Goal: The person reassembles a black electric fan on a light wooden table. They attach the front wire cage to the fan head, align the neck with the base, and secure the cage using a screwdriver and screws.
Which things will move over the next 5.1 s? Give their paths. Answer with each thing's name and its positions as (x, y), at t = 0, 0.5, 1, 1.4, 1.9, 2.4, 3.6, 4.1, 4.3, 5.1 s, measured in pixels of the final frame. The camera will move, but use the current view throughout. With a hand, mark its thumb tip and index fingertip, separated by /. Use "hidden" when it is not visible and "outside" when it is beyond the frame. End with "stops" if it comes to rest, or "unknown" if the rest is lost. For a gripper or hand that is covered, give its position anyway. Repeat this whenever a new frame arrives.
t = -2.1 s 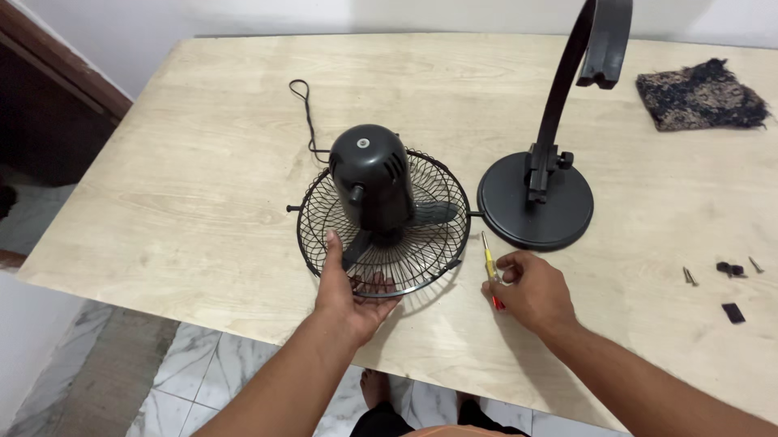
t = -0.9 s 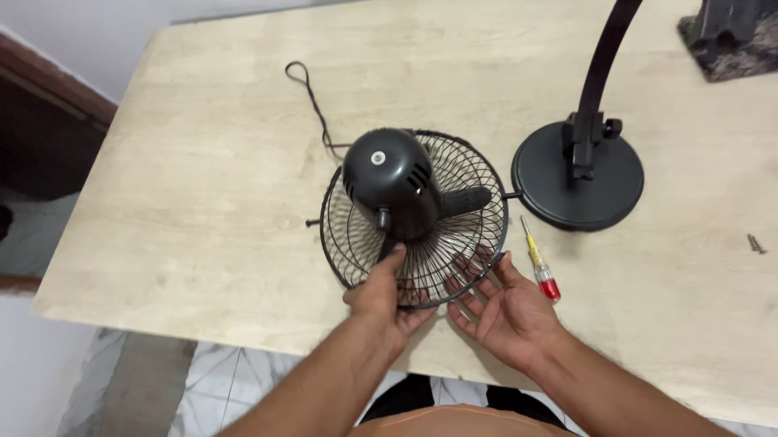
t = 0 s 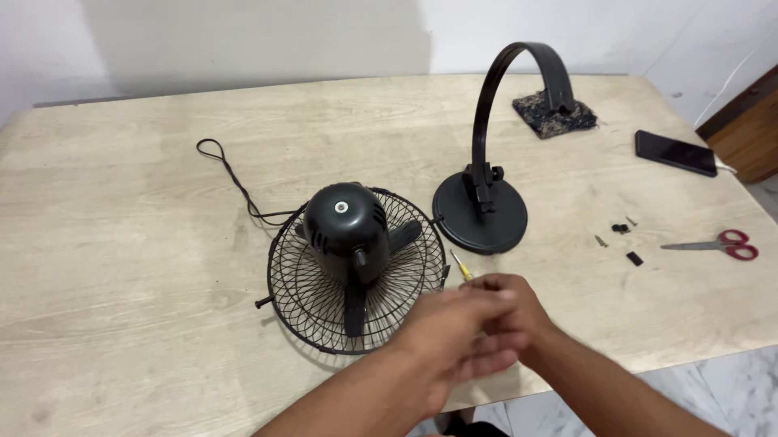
black fan head with wire cage: (354, 261) (354, 261) (354, 261) (354, 261) (354, 261) (343, 263) (402, 274) (475, 265) (485, 248) (494, 239)
yellow and red screwdriver: (466, 274) (466, 274) (466, 274) (466, 274) (487, 278) (582, 259) (677, 261) stops
left hand: (503, 298)/(505, 304) outside outside (588, 293)/(575, 292) (332, 336)/(347, 360) (270, 301)/(319, 301) (370, 298)/(389, 305) (370, 258)/(408, 279) (437, 213)/(455, 239) (489, 190)/(454, 225)
right hand: (473, 285)/(458, 287) (497, 245)/(498, 257) (567, 252)/(571, 263) (562, 278)/(551, 282) (516, 308)/(507, 302) (582, 291)/(583, 270) (508, 230)/(502, 216) (556, 206)/(526, 251) (560, 224)/(531, 252) (580, 243)/(561, 314)

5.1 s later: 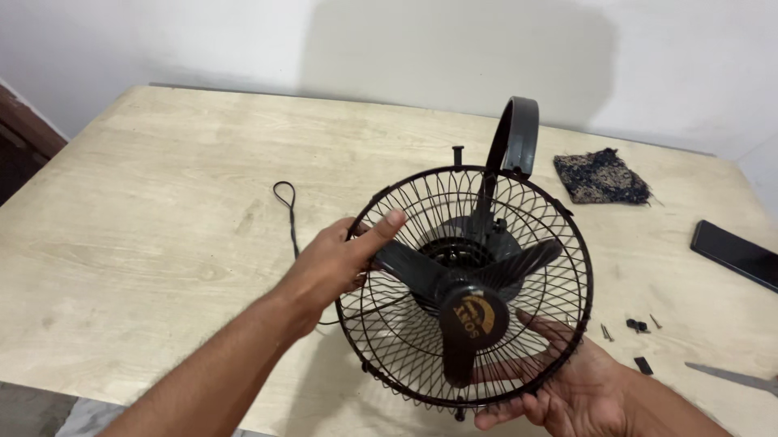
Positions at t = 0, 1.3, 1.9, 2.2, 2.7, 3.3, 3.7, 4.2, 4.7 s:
black fan head with wire cage: (463, 286) (403, 294) (391, 292) (410, 292) (466, 294) (488, 274) (499, 257) (513, 239) (511, 230)
black fan stand with curved neck: (479, 237) (479, 237) (479, 237) (479, 237) (479, 237) (479, 237) (479, 237) (472, 265) (462, 277)
left hand: (394, 221)/(383, 251) (326, 238)/(326, 239) (324, 238)/(318, 240) (352, 249)/(342, 246) (423, 312)/(422, 234) (443, 295)/(449, 208) (514, 214)/(508, 149) (527, 159)/(515, 126) (553, 136)/(516, 81)
right hand: (527, 313)/(476, 382) (484, 156)/(402, 236) (504, 179)/(432, 233) (503, 272)/(467, 240) (529, 341)/(527, 262) (548, 333)/(553, 246) (554, 303)/(562, 227) (564, 281)/(577, 208) (573, 268)/(580, 194)

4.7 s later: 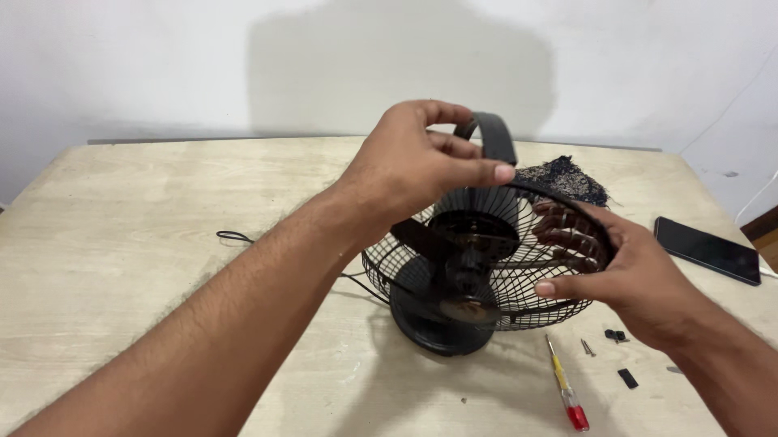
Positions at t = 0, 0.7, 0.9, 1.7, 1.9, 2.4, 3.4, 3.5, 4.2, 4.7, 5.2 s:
black fan head with wire cage: (481, 250) (448, 290) (445, 292) (458, 259) (460, 248) (472, 247) (442, 249) (449, 254) (381, 248) (368, 280) (376, 318)
black fan stand with curved neck: (440, 301) (446, 261) (443, 261) (424, 294) (427, 303) (414, 301) (385, 277) (386, 283) (471, 323) (486, 307) (494, 299)
left hand: (504, 175)/(464, 121) (459, 219)/(454, 158) (456, 215)/(452, 155) (461, 150)/(446, 116) (462, 140)/(443, 109) (468, 141)/(472, 117) (443, 137)/(442, 123) (444, 134)/(445, 121) (320, 152)/(317, 142) (275, 221)/(275, 216) (289, 261)/(280, 254)
right hand: (542, 290)/(539, 214) (504, 324)/(492, 252) (504, 322)/(492, 251) (521, 273)/(518, 217) (522, 259)/(522, 200) (540, 247)/(543, 202) (472, 308)/(455, 318) (486, 317)/(457, 319) (511, 308)/(504, 314) (511, 283)/(507, 285) (517, 286)/(523, 286)

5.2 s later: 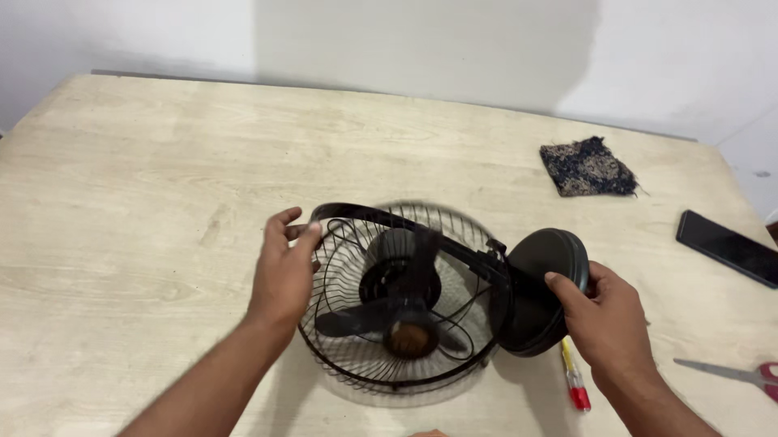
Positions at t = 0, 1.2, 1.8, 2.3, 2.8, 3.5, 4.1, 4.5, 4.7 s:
black fan stand with curved neck: (523, 286) (520, 240) (530, 226) (509, 241) (502, 235) (506, 235) (511, 231) (528, 222) (522, 211)
left hand: (310, 228)/(300, 218) (450, 196)/(434, 195) (448, 199)/(431, 202) (452, 193)/(442, 187) (450, 186)/(435, 180) (454, 184)/(435, 180) (448, 185)/(430, 186) (452, 190)/(431, 196) (469, 201)/(446, 204)
right hand: (552, 276)/(555, 276) (556, 265)/(552, 257) (563, 237)/(563, 231) (499, 178)/(520, 219) (489, 204)/(509, 187) (500, 203)/(515, 206) (542, 191)/(556, 163) (569, 192)/(568, 196) (561, 172)/(564, 172)

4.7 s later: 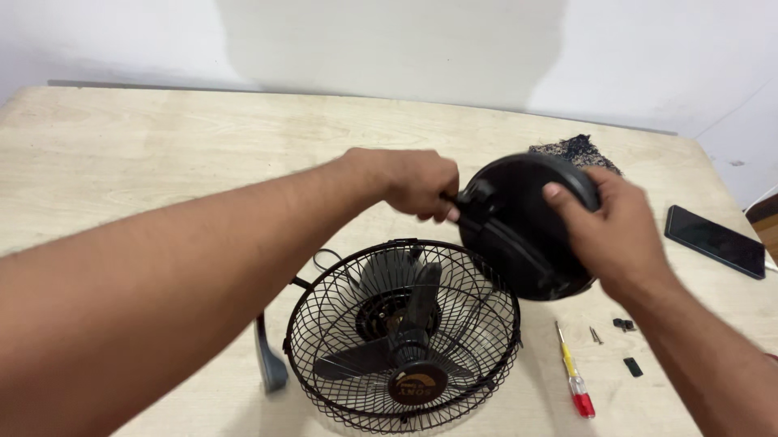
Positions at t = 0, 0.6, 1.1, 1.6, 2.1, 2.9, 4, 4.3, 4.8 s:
black fan stand with curved neck: (513, 231) (505, 237) (519, 241) (520, 249) (523, 235) (550, 242) (650, 276) (667, 273) (666, 277)
left hand: (457, 220)/(432, 222) (454, 210)/(429, 211) (471, 213)/(443, 209) (468, 221)/(444, 218) (473, 211)/(446, 208) (516, 208)/(481, 209) (624, 243)/(579, 242) (641, 242)/(603, 245) (634, 255)/(590, 261)
right hand: (554, 191)/(557, 189) (499, 196)/(491, 164) (503, 178)/(516, 178) (493, 207)/(517, 206) (491, 203)/(509, 175) (538, 185)/(557, 199) (644, 240)/(640, 224) (664, 243)/(655, 223) (648, 232)/(656, 233)

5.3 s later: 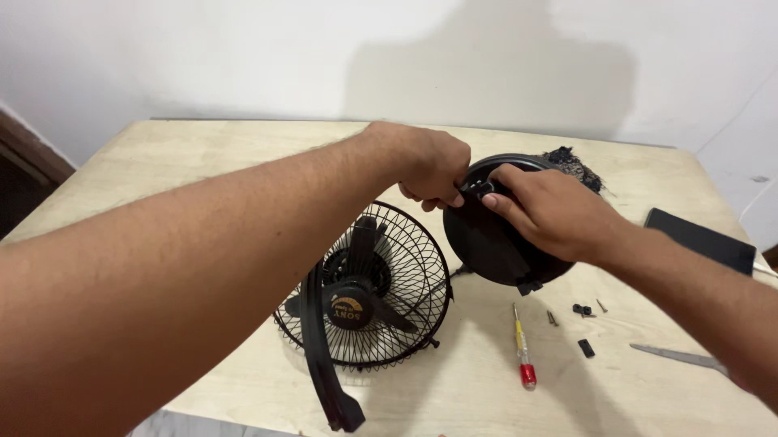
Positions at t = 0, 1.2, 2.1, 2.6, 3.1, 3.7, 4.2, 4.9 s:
black fan head with wire cage: (360, 285) (360, 285) (360, 285) (360, 285) (359, 308) (374, 303) (386, 315) (469, 284)
black fan stand with curved neck: (498, 226) (421, 186) (440, 206) (452, 219) (434, 220) (434, 237) (413, 223) (413, 223)
left hand: (461, 203)/(433, 208) (403, 172)/(387, 175) (351, 152)/(341, 154) (271, 142)/(296, 172) (261, 251)/(280, 258) (302, 219)/(326, 237) (367, 201)/(358, 245) (421, 162)/(429, 173)
right hand: (486, 197)/(499, 192) (426, 157)/(458, 193) (451, 181)/(470, 208) (452, 180)/(464, 202) (463, 193)/(460, 202) (467, 232)/(464, 247) (464, 232)/(462, 220) (529, 261)/(522, 241)

